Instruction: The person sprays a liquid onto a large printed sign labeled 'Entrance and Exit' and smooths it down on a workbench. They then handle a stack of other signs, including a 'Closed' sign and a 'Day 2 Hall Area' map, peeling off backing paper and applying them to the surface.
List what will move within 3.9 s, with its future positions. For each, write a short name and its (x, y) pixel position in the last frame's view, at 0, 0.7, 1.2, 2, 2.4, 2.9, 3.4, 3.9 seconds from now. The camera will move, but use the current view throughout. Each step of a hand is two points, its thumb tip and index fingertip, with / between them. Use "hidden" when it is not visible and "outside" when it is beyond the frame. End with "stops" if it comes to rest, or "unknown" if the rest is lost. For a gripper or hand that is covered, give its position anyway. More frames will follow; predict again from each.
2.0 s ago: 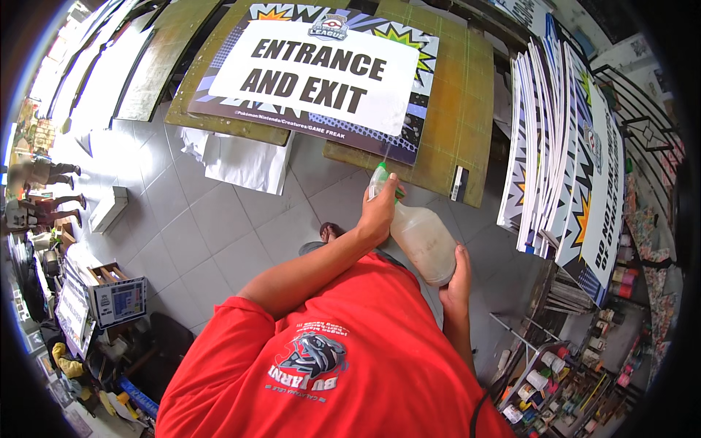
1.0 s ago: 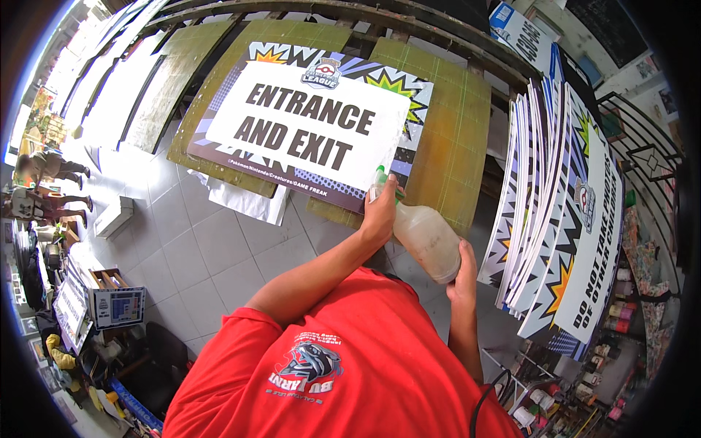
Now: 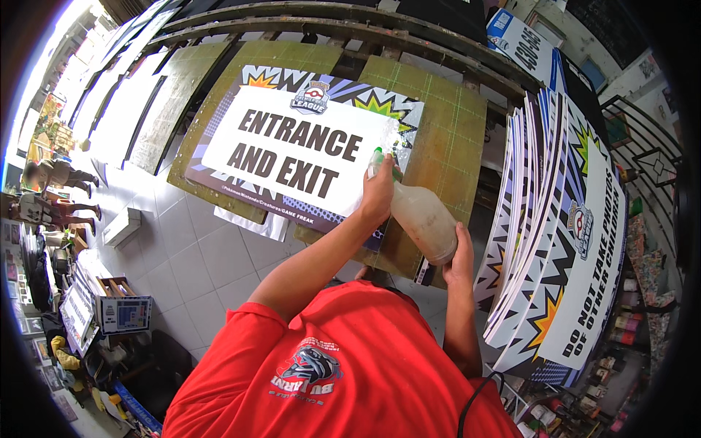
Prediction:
translucent spray bottle with green nozzle: (419, 217) (399, 290) (353, 327) (336, 312) (343, 287) (341, 265) (168, 160) (206, 266)
left hand: (388, 155)/(394, 162) (375, 237)/(381, 241) (357, 272)/(362, 276) (330, 252)/(335, 256) (322, 222)/(332, 224) (327, 199)/(337, 198) (165, 121)/(169, 112) (244, 271)/(253, 215)
right hand: (460, 224)/(451, 221) (440, 301)/(430, 293) (381, 354)/(376, 341) (367, 337)/(364, 326) (383, 309)/(377, 296) (381, 287)/(367, 271) (276, 244)/(300, 215) (222, 242)/(253, 223)

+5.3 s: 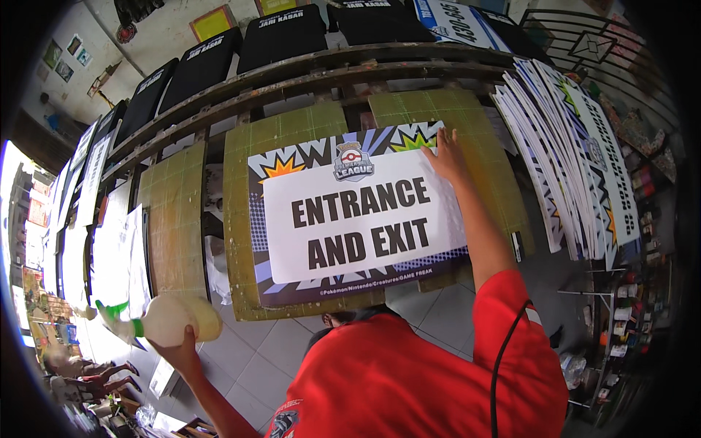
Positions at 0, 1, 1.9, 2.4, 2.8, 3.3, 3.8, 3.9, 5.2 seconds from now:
translucent spray bottle with green nozzle: (172, 321) (179, 329) (183, 340) (185, 327) (170, 319) (156, 312) (159, 307) stops
left hand: (185, 327)/(147, 319) (184, 333)/(156, 331) (190, 344)/(161, 341) (189, 330)/(160, 325) (172, 319)/(146, 319) (158, 305)/(135, 315) (161, 298)/(138, 308) stops
right hand: (422, 148)/(442, 128) (421, 160)/(438, 138) (424, 166)/(443, 147) (402, 192)/(419, 166) (406, 198)/(423, 173) (476, 215)/(489, 201) (407, 222)/(421, 193) (421, 210)/(439, 184) (517, 248)/(525, 248)

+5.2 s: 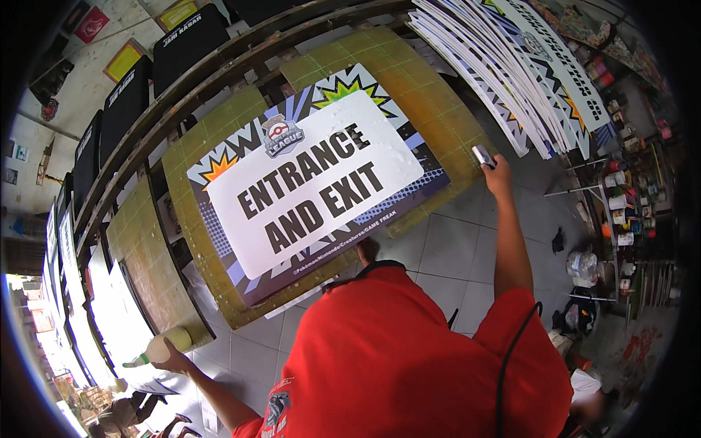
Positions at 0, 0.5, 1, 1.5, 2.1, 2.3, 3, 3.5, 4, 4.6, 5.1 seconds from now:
small black and white squeegee: (484, 158) (403, 148) (393, 145) (405, 141) (374, 142) (406, 138) (402, 177) (358, 129) (322, 80) (359, 145) (392, 161)
right hand: (482, 163)/(491, 160) (406, 157)/(413, 154) (401, 154)/(407, 156) (411, 148)/(416, 152) (384, 150)/(392, 151) (411, 147)/(418, 149) (411, 183)/(418, 187) (370, 128)/(370, 123) (331, 81)/(330, 79) (378, 144)/(374, 142) (406, 165)/(403, 161)

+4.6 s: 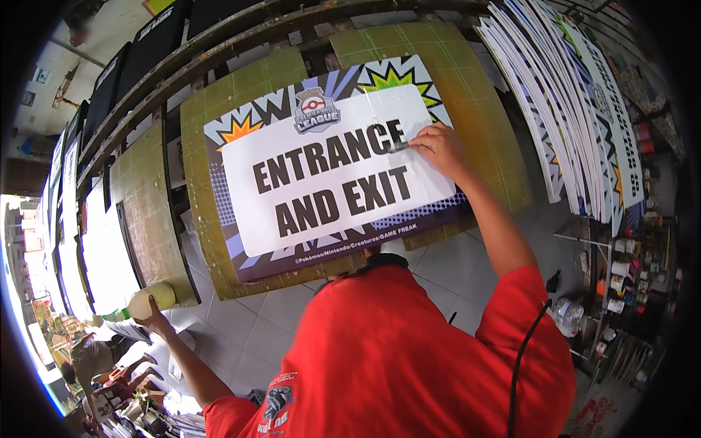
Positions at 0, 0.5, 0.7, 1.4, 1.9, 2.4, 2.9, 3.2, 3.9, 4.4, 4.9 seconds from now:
translucent spray bottle with green nozzle: (147, 303) (147, 303) (146, 302) (147, 302) (146, 302) (147, 303) (147, 303) (146, 301) (146, 301) (135, 315) (142, 300)
small black and white squeegee: (399, 147) (429, 172) (407, 157) (430, 196) (432, 208) (455, 216) (440, 218) (429, 216) (479, 200) (512, 157) hidden
left hand: (150, 296)/(134, 313) (149, 293)/(130, 311) (148, 291)/(130, 308) (149, 290)/(128, 306) (149, 290)/(130, 304) (148, 292)/(131, 305) (149, 290)/(128, 306) (149, 290)/(130, 306) (148, 290)/(131, 304) (139, 304)/(125, 318) (164, 292)/(145, 309)
right hand: (417, 148)/(413, 144) (440, 180)/(438, 175) (420, 161)/(421, 157) (438, 206)/(443, 202) (442, 217)/(446, 215) (458, 226)/(464, 224) (455, 227)/(459, 222) (437, 226)/(443, 224) (483, 207)/(485, 209) (515, 171)/(517, 168) (448, 147)/(450, 143)

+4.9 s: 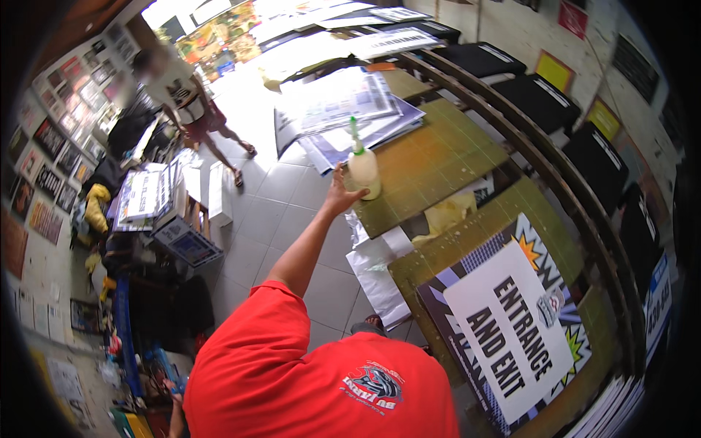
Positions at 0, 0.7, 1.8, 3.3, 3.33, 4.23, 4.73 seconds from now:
'Day 2 Hall Area' map sheets: (334, 106) (334, 106) (334, 106) (299, 128) (297, 131) (241, 232) (274, 337)
left hand: (367, 192)/(337, 164) (323, 333)/(318, 340) (304, 243)/(305, 243) (242, 153)/(243, 155) (239, 156)/(240, 157) (219, 260)/(220, 260) (245, 259)/(249, 254)
right hand: (540, 406)/(541, 405) (441, 311)/(444, 309) (379, 328)/(383, 328) (339, 219)/(340, 220) (342, 209)/(342, 211) (257, 224)/(262, 222) (302, 384)/(304, 388)

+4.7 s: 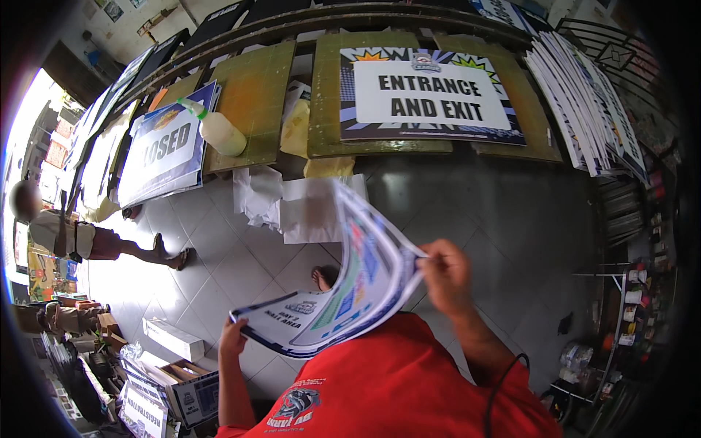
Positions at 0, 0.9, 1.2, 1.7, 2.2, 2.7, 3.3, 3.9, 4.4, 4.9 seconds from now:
'Day 2 Hall Area' map sheets: (348, 287) (457, 86) (412, 54) (401, 65) (399, 71) (391, 78) (401, 64) (413, 65) (408, 68) (406, 68)
left hand: (245, 321)/(242, 314) (293, 112)/(268, 100) (321, 112)/(295, 101) (313, 130)/(290, 130) (295, 128)/(275, 127) (282, 126)/(270, 130) (444, 100)/(445, 77) (461, 105)/(469, 91) (466, 107)/(476, 93) (467, 108)/(477, 93)
right hand: (418, 262)/(424, 263) (606, 80)/(608, 85) (535, 52)/(539, 55) (503, 82)/(508, 86) (504, 114)/(507, 117) (502, 111)/(503, 115) (470, 100)/(472, 102) (473, 101)/(468, 99) (479, 104)/(473, 103) (478, 104)/(474, 103)

